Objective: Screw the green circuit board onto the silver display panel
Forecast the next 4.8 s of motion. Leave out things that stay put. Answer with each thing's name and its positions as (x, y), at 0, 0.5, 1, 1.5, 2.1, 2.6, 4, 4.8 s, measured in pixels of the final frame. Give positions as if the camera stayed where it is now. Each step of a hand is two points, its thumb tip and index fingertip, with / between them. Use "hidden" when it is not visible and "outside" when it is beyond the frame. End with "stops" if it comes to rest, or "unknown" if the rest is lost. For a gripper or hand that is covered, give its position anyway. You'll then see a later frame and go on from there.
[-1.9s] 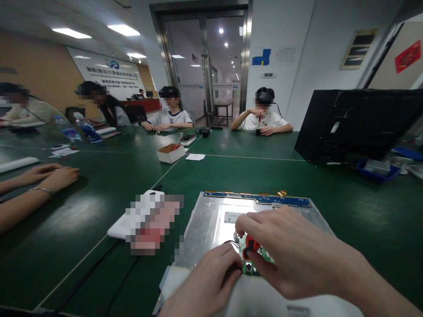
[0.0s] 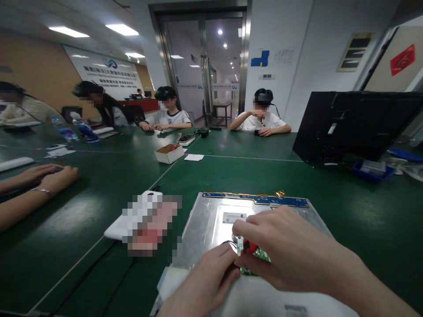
right hand: (244, 256)/(245, 249) (250, 256)/(247, 251) (249, 258)/(247, 255) (249, 259)/(248, 257) (248, 259)/(244, 253) (247, 256)/(246, 251) (254, 263)/(250, 257) (250, 258)/(246, 255)

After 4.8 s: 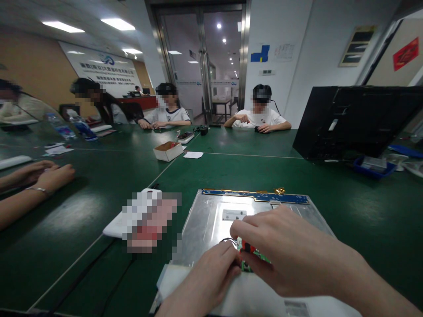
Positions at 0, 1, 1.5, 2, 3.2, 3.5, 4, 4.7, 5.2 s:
right hand: (250, 256)/(246, 253) (255, 260)/(249, 255) (252, 254)/(247, 249) (254, 248)/(252, 246) (248, 250)/(245, 246) (246, 252)/(244, 246) (248, 257)/(246, 252) (241, 253)/(245, 249) (249, 256)/(246, 250)

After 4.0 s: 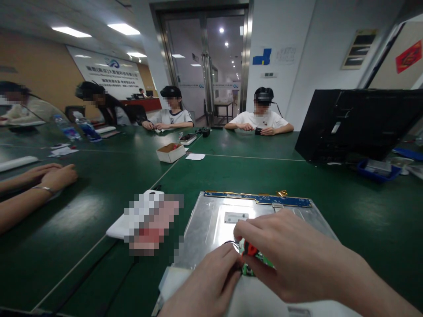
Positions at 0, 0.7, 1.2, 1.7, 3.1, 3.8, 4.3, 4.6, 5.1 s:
right hand: (252, 261)/(249, 256) (244, 256)/(248, 252) (252, 260)/(249, 254) (245, 258)/(248, 253) (252, 255)/(249, 254) (253, 259)/(249, 257) (242, 257)/(247, 250) (248, 263)/(247, 255) (245, 257)/(247, 256)

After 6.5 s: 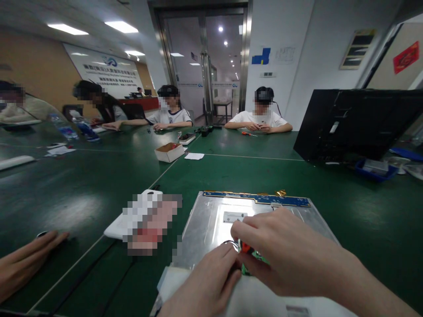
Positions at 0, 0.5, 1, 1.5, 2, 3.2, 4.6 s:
orange and black screwdriver: (246, 248) (247, 244) (264, 230) (315, 232) (319, 246) (283, 218) (249, 239)
left hand: (235, 273)/(243, 270) (238, 276)/(246, 266) (234, 279)/(242, 273) (227, 253)/(229, 246) (241, 217)/(238, 216) (238, 245)/(237, 246) (231, 270)/(233, 274)
right hand: (246, 254)/(246, 253) (245, 252)/(246, 250) (263, 234)/(267, 233) (314, 230)/(304, 226) (323, 245)/(309, 244) (280, 209)/(281, 211) (247, 244)/(246, 217)

